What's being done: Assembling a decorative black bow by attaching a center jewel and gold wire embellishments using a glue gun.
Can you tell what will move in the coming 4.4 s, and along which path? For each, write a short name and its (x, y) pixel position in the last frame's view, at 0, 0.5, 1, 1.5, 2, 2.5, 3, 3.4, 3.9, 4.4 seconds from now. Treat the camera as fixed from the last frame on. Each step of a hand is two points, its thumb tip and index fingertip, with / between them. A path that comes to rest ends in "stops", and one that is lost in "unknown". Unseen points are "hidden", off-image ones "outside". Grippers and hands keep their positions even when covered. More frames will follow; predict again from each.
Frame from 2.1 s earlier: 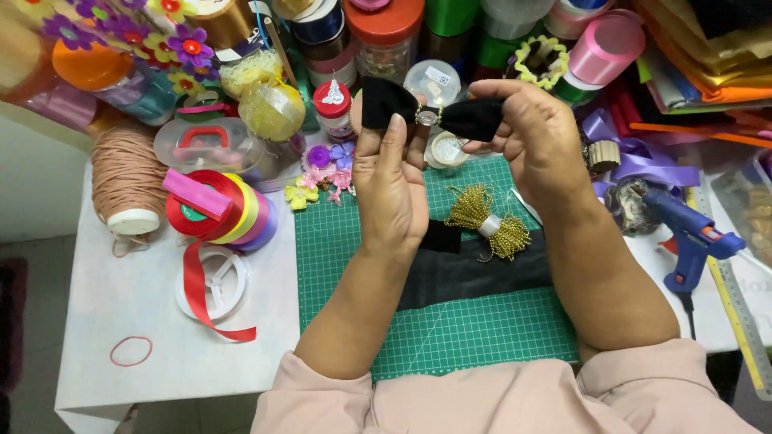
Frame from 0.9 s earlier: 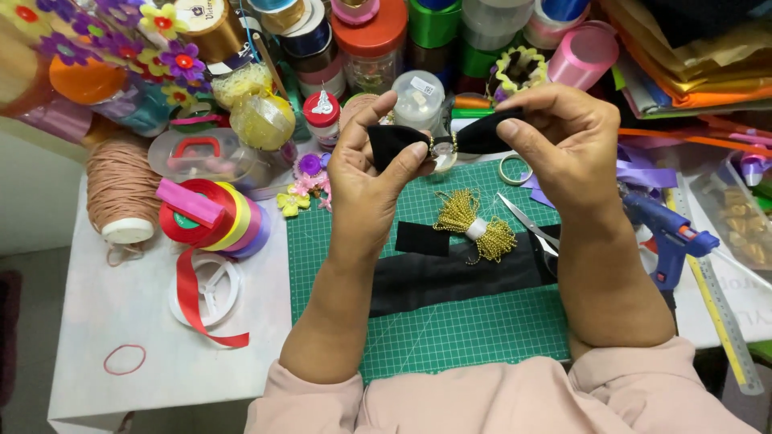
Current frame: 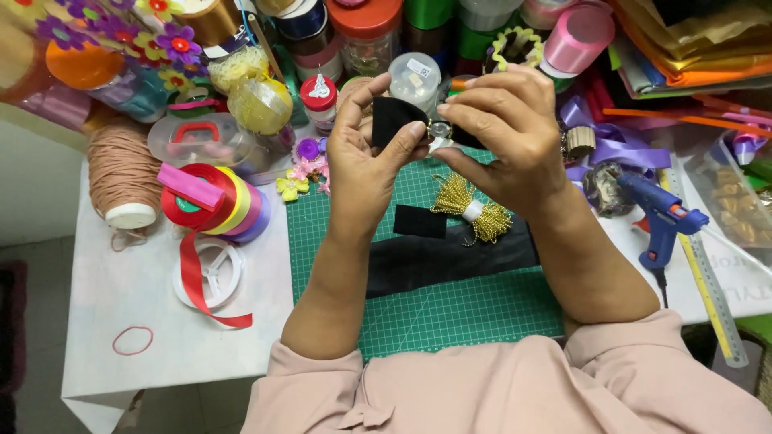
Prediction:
black velvet bow with jewel center: (437, 129) (446, 134) (449, 140) (451, 141) (442, 135) (437, 137) (436, 130) (421, 109) (429, 114) (408, 117)
left hand: (421, 124)/(390, 79) (437, 134)/(405, 80) (439, 136)/(406, 82) (443, 138)/(405, 81) (438, 133)/(391, 67) (446, 137)/(396, 65) (440, 133)/(387, 67) (417, 118)/(379, 78) (425, 126)/(416, 102) (403, 116)/(401, 102)
right hand: (429, 147)/(444, 110) (436, 140)/(447, 121) (440, 138)/(450, 127) (442, 137)/(455, 129) (441, 131)/(451, 124) (438, 141)/(448, 123) (473, 122)/(481, 75) (435, 152)/(443, 153) (438, 185)/(429, 120) (461, 120)/(457, 99)

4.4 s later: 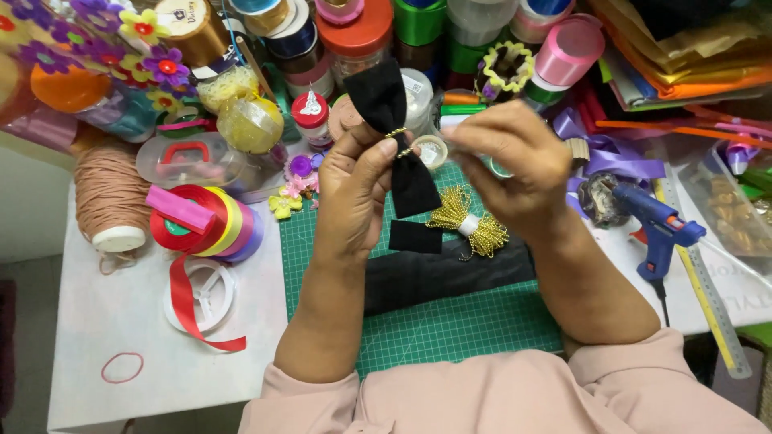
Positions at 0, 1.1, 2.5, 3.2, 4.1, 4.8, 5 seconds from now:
black velvet bow with jewel center: (399, 142) (444, 171) (318, 130) (306, 134) (309, 134) (379, 173) (395, 215)
thread spools and green lighter bunch: (462, 110) (462, 110) (449, 114) (454, 108) (484, 146) (482, 167) (482, 167)
left hand: (393, 141)/(392, 127) (426, 174)/(385, 158) (330, 147)/(227, 89) (315, 149)/(213, 94) (321, 147)/(226, 90) (376, 186)/(351, 135) (389, 220)/(384, 197)
right hand: (452, 147)/(448, 127) (550, 141)/(539, 138) (466, 129)/(455, 97) (467, 125)/(471, 103) (481, 169)/(474, 145) (466, 146)/(463, 138) (461, 147)/(467, 149)

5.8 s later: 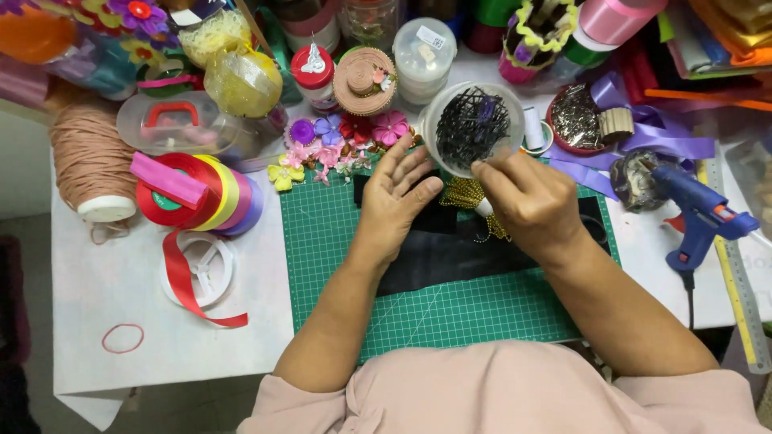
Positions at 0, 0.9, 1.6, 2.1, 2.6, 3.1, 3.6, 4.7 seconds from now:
clear plastic tub of black hairpins: (474, 127) (445, 166) (443, 163) (444, 160) (445, 162) (446, 160) (446, 160) (403, 141)
left hand: (442, 181)/(412, 136) (424, 190)/(418, 168) (424, 188)/(416, 164) (426, 190)/(414, 162) (425, 190)/(414, 163) (429, 193)/(414, 158) (430, 194)/(414, 157) (395, 182)/(368, 142)
right hand: (480, 166)/(480, 173) (475, 182)/(474, 151) (476, 183)/(475, 151) (477, 181)/(478, 148) (479, 184)/(480, 152) (481, 181)/(484, 146) (479, 182)/(483, 144) (411, 249)/(420, 252)

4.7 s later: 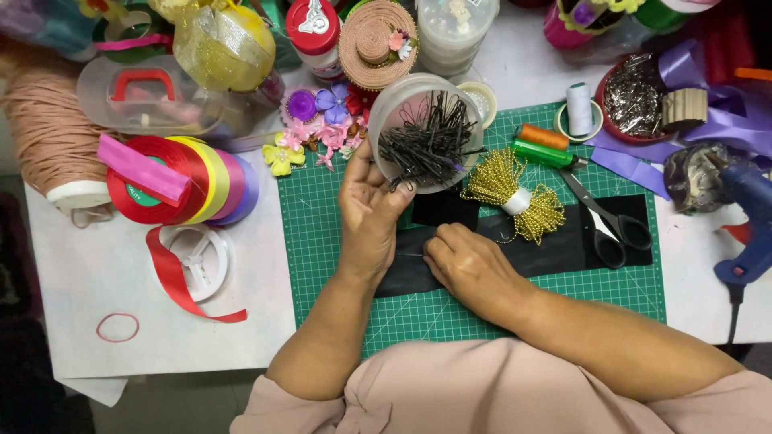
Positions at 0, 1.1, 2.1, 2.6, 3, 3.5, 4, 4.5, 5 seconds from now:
clear plastic tub of black hairpins: (425, 134) (496, 187) (479, 169) (488, 177) (487, 183) (488, 191) (483, 181) (480, 174) (489, 184)
left hand: (412, 182)/(381, 129) (469, 225)/(460, 168) (450, 212)/(436, 153) (456, 222)/(441, 158) (454, 214)/(455, 168) (453, 210)/(460, 174) (452, 206)/(454, 171) (458, 207)/(444, 161) (463, 209)/(455, 171)
right hand: (426, 251)/(436, 255) (550, 189)/(548, 186) (538, 212)/(543, 215) (556, 216)/(562, 211) (564, 207)/(570, 201) (558, 204)/(566, 200) (524, 206)/(520, 200) (532, 191)/(532, 174) (564, 174)/(568, 169)

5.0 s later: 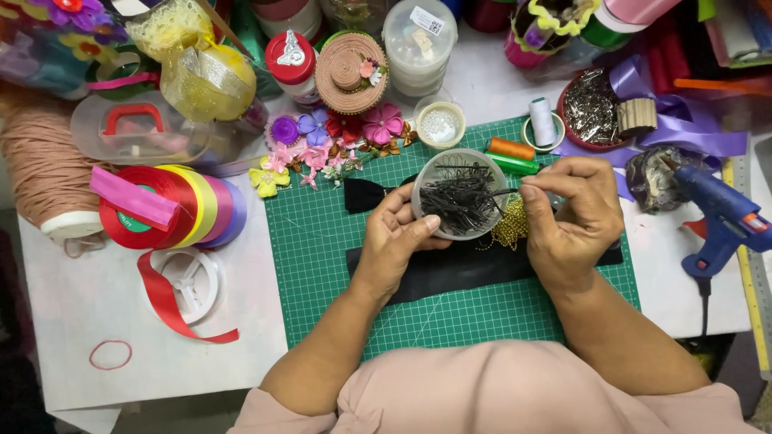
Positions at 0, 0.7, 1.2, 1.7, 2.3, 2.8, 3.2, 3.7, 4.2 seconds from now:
clear plastic tub of black hairpins: (460, 194) (456, 191) (462, 199) (460, 198) (484, 205) (518, 94) (494, 86) (488, 75) (485, 57)
left hand: (436, 218)/(429, 183) (428, 217)/(423, 180) (441, 225)/(430, 183) (433, 220)/(431, 182) (442, 220)/(445, 186) (426, 209)/(422, 184) (423, 206)/(419, 184) (424, 207)/(413, 171) (420, 202)/(406, 168)
right hand: (524, 181)/(527, 177) (508, 195)/(514, 195) (513, 188)/(517, 191) (507, 194)/(493, 179) (463, 253)/(497, 141) (486, 124)/(547, 53) (465, 120)/(518, 48) (479, 114)/(525, 46) (489, 98)/(504, 98)

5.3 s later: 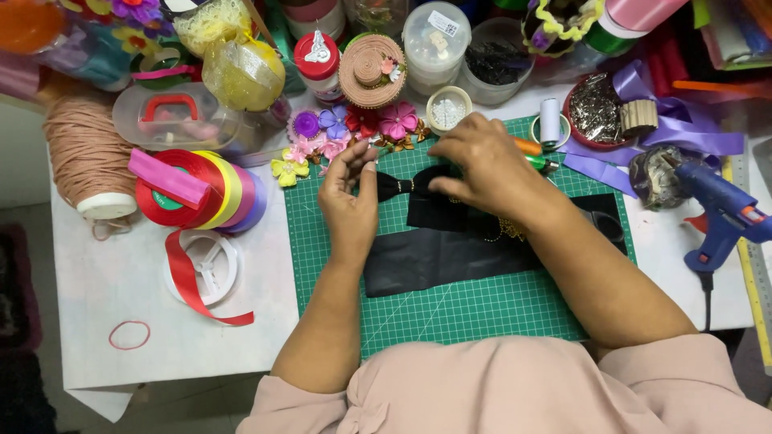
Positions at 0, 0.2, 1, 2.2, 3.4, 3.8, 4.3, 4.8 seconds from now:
black velvet bow with jewel center: (405, 184) (406, 186) (427, 171) (460, 214) (437, 194) (441, 187) (407, 172) (411, 184)
gold bead chain bundle: (511, 228) (511, 228) (511, 228) (511, 228) (511, 228) (511, 228) (502, 227) (513, 194)
left hand: (372, 165)/(367, 143) (366, 162)/(357, 141) (419, 182)/(411, 162) (454, 206)/(432, 176) (425, 188)/(393, 155) (394, 169)/(389, 155) (369, 160)/(366, 152) (448, 224)/(445, 213)
right hand: (437, 178)/(433, 155) (436, 196)/(428, 165) (464, 173)/(443, 174) (460, 203)/(456, 194) (502, 155)/(493, 147) (478, 170)/(479, 157) (486, 224)/(507, 184) (527, 181)/(527, 174)

